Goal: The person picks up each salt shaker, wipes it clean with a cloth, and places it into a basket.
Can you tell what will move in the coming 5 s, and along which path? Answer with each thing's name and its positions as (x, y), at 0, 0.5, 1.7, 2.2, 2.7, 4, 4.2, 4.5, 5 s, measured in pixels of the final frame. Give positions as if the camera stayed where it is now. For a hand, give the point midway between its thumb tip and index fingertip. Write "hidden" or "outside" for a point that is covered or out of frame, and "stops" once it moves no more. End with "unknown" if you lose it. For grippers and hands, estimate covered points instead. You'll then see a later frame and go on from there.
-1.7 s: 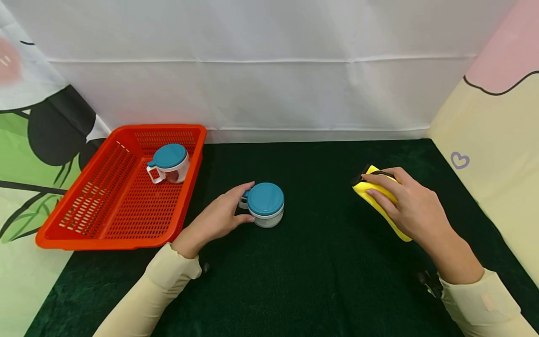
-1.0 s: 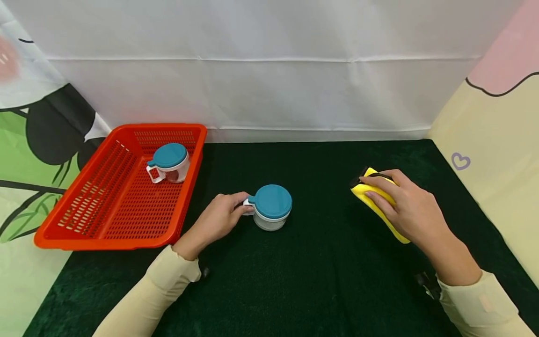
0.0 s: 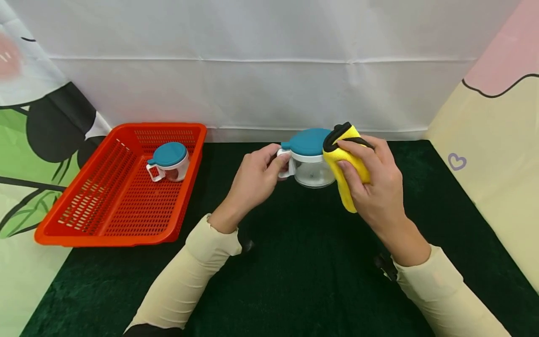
yellow cloth with black trim: (345, 162) (348, 166) (342, 185) (335, 179) (330, 179) (326, 157) (318, 179) (319, 162) (316, 168)
right hand: (333, 155) (339, 152) (333, 165) (320, 174) (315, 178) (306, 170) (300, 182) (300, 171) (296, 175)

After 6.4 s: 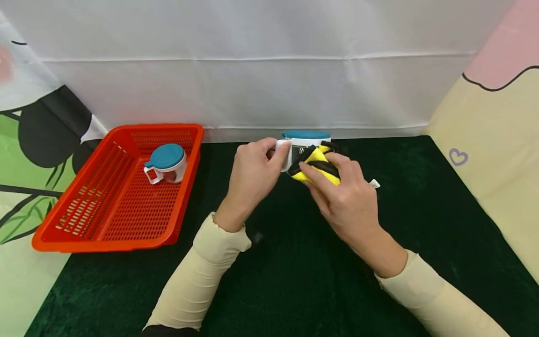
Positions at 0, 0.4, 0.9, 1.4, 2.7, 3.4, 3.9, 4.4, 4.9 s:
glass salt jar with teal lid: (303, 153) (309, 154) (304, 149) (305, 152) (315, 151) (315, 150) (318, 164) (325, 175) (326, 179)
yellow cloth with black trim: (317, 165) (345, 159) (328, 172) (327, 149) (349, 171) (358, 165) (366, 169) (374, 173) (373, 171)
left hand: (280, 151) (280, 149) (277, 147) (284, 151) (282, 151) (277, 157) (279, 166) (285, 175) (288, 177)
right hand: (301, 172) (329, 149) (310, 172) (309, 157) (341, 148) (345, 135) (340, 142) stops

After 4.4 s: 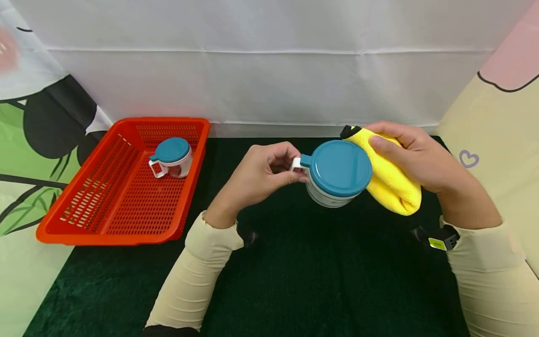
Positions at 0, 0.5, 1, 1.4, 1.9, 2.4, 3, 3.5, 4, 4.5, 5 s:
glass salt jar with teal lid: (337, 173) (338, 178) (341, 187) (344, 195) (343, 199) (344, 203) (344, 211) (345, 218) (344, 212) (334, 184) (341, 184)
yellow cloth with black trim: (387, 172) (387, 171) (386, 191) (389, 189) (388, 191) (385, 194) (381, 191) (379, 195) (378, 187) (372, 198) (384, 176)
left hand: (295, 172) (298, 175) (300, 182) (303, 186) (302, 187) (303, 188) (307, 195) (308, 198) (308, 195) (298, 176) (300, 177)
right hand: (352, 145) (352, 143) (343, 160) (342, 163) (339, 167) (336, 171) (334, 177) (327, 182) (335, 170) (340, 162) (342, 146)

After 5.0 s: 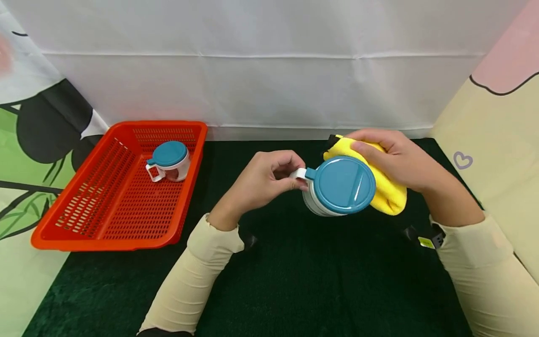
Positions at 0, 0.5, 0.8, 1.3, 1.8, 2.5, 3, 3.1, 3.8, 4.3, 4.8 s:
glass salt jar with teal lid: (339, 186) (337, 197) (333, 186) (344, 205) (331, 170) (344, 176) (332, 164) (331, 165) (324, 162) (320, 163) (329, 167)
yellow cloth with black trim: (380, 178) (375, 204) (375, 196) (378, 194) (371, 185) (375, 199) (384, 175) (383, 174) (364, 171) (358, 171) (371, 156)
left hand: (298, 180) (299, 184) (295, 178) (307, 190) (295, 170) (304, 173) (297, 167) (296, 167) (294, 164) (292, 164) (296, 166)
right hand: (339, 149) (329, 172) (348, 163) (324, 172) (348, 150) (341, 162) (366, 141) (363, 142) (345, 161) (341, 162) (346, 144)

